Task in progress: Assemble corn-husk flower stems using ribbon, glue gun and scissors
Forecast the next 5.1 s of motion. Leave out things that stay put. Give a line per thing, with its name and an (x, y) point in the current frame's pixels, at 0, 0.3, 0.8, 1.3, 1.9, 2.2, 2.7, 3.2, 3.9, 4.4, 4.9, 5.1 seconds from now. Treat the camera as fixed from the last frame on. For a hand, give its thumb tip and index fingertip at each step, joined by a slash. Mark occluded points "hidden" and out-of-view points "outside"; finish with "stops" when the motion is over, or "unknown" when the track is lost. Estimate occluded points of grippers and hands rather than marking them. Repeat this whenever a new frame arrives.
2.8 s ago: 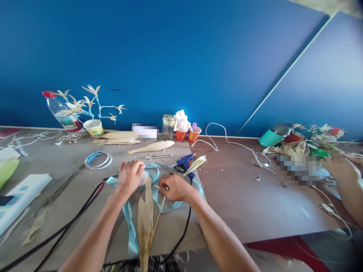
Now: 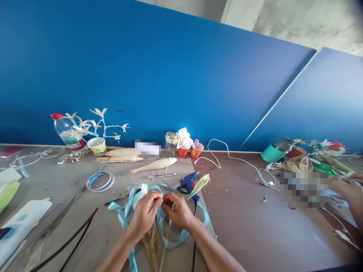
large dried corn husk: (150, 238) (150, 238) (150, 238) (150, 238) (155, 243) (154, 245) (146, 236) (144, 227) (152, 238) stops
small corn-husk petals: (161, 198) (161, 199) (162, 201) (172, 188) (177, 185) (177, 184) (175, 187) (178, 185) (179, 184) (171, 190) (166, 190) (164, 190)
left hand: (160, 198)/(162, 201) (157, 198)/(160, 192) (159, 201)/(163, 196) (143, 192)/(149, 189) (168, 218)/(167, 211) (163, 217)/(163, 219) (154, 202)/(154, 206) (151, 191)/(150, 194) (161, 200)/(163, 198) (171, 202)/(169, 206) (169, 201)/(166, 206) (168, 200)/(164, 204)
right hand: (164, 206)/(162, 205) (164, 205)/(162, 206) (164, 203)/(164, 208) (174, 192)/(174, 195) (178, 188)/(178, 192) (178, 188)/(178, 192) (175, 191)/(176, 194) (178, 187)/(178, 191) (178, 186)/(178, 188) (171, 193)/(170, 195) (175, 190)/(176, 191) (173, 192)/(174, 192)

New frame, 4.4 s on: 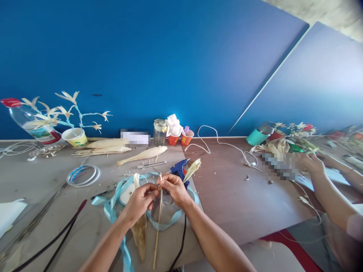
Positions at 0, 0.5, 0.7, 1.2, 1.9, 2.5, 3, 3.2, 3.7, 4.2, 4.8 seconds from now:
small corn-husk petals: (160, 179) (155, 180) (153, 180) (154, 181) (157, 183) (157, 180) (157, 179) (159, 181) (159, 181) (159, 181) (139, 170)
left hand: (160, 190)/(159, 194) (159, 190)/(156, 194) (157, 189)/(154, 193) (157, 190)/(155, 193) (159, 194)/(158, 196) (157, 190)/(156, 193) (158, 190)/(157, 193) (158, 192)/(156, 192) (159, 192)/(157, 189) (159, 192)/(157, 191) (140, 180)/(139, 180)
right hand: (160, 182)/(160, 184) (165, 179)/(166, 180) (163, 181)/(164, 181) (162, 184)/(164, 181) (163, 189)/(164, 188) (158, 185)/(160, 187) (159, 181)/(162, 185) (161, 180)/(164, 184) (160, 181)/(162, 185) (160, 182)/(162, 185) (162, 180)/(161, 175)

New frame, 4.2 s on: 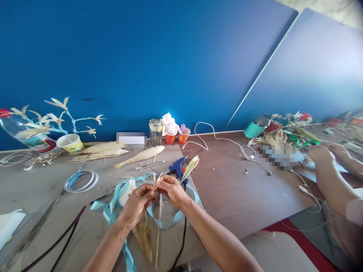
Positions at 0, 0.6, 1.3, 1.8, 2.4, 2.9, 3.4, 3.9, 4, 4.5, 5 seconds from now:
small corn-husk petals: (156, 181) (135, 172) (120, 170) (119, 171) (123, 171) (124, 171) (122, 172) (126, 174) stops
pale green corn husk piece: (192, 165) (192, 165) (192, 165) (192, 165) (192, 163) (194, 167) (194, 168) (162, 146) (136, 144) (127, 161) (127, 161)
left hand: (157, 192)/(155, 192) (137, 182)/(136, 182) (123, 180)/(122, 179) (122, 180)/(122, 179) (125, 181)/(125, 180) (126, 180)/(126, 180) (125, 182)/(125, 180) (128, 182)/(127, 180) stops
right hand: (157, 183)/(160, 186) (159, 180)/(159, 176) (158, 177)/(157, 173) (171, 177)/(169, 171) (176, 178)/(175, 171) (195, 179)/(198, 173) (190, 166)/(197, 160) (164, 155)/(162, 146) (148, 153)/(147, 140) (182, 180)/(182, 171) (186, 176)/(187, 164)

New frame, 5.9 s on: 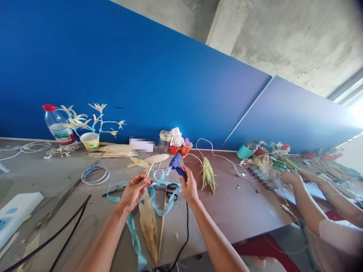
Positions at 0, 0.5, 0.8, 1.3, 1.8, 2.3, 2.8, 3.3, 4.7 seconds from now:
blue hot glue gun: (178, 165) (195, 158) (180, 169) (177, 174) (170, 182) (169, 181) (169, 182) (168, 182) hidden
right hand: (182, 176)/(183, 166) (194, 171)/(184, 166) (175, 181)/(170, 175) (171, 187)/(168, 184) (165, 193)/(162, 194) (163, 193)/(162, 194) (163, 194)/(164, 195) (163, 193)/(166, 196) unknown

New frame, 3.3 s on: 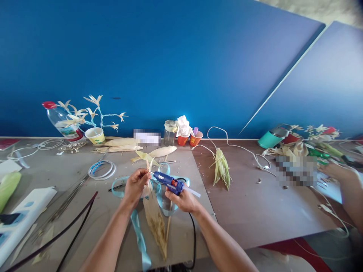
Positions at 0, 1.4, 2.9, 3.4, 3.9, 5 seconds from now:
blue hot glue gun: (170, 182) hidden (178, 178) (187, 175) stops
left hand: (151, 173)/(149, 175) (149, 173)/(148, 174) (151, 174)/(150, 175) (155, 176)/(154, 178) stops

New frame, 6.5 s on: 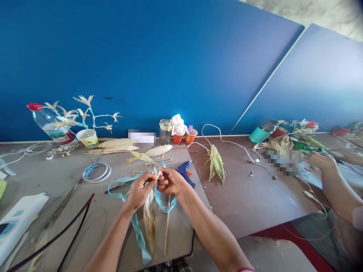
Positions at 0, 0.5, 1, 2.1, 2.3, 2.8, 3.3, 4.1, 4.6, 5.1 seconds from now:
small corn-husk petals: (157, 174) (156, 170) (159, 178) (151, 168) (153, 168) (151, 166) (145, 164) stops
left hand: (157, 180)/(156, 182) (156, 180)/(154, 182) (157, 187)/(154, 188) (152, 177)/(149, 179) (152, 176)/(150, 179) (151, 175)/(149, 176) (146, 172)/(145, 175) stops
right hand: (157, 169)/(162, 175) (174, 155)/(164, 163) (160, 173)/(160, 176) (163, 166)/(164, 168) (162, 167)/(160, 167) (158, 171)/(155, 170) (147, 187)/(144, 188) (149, 189)/(140, 185) stops

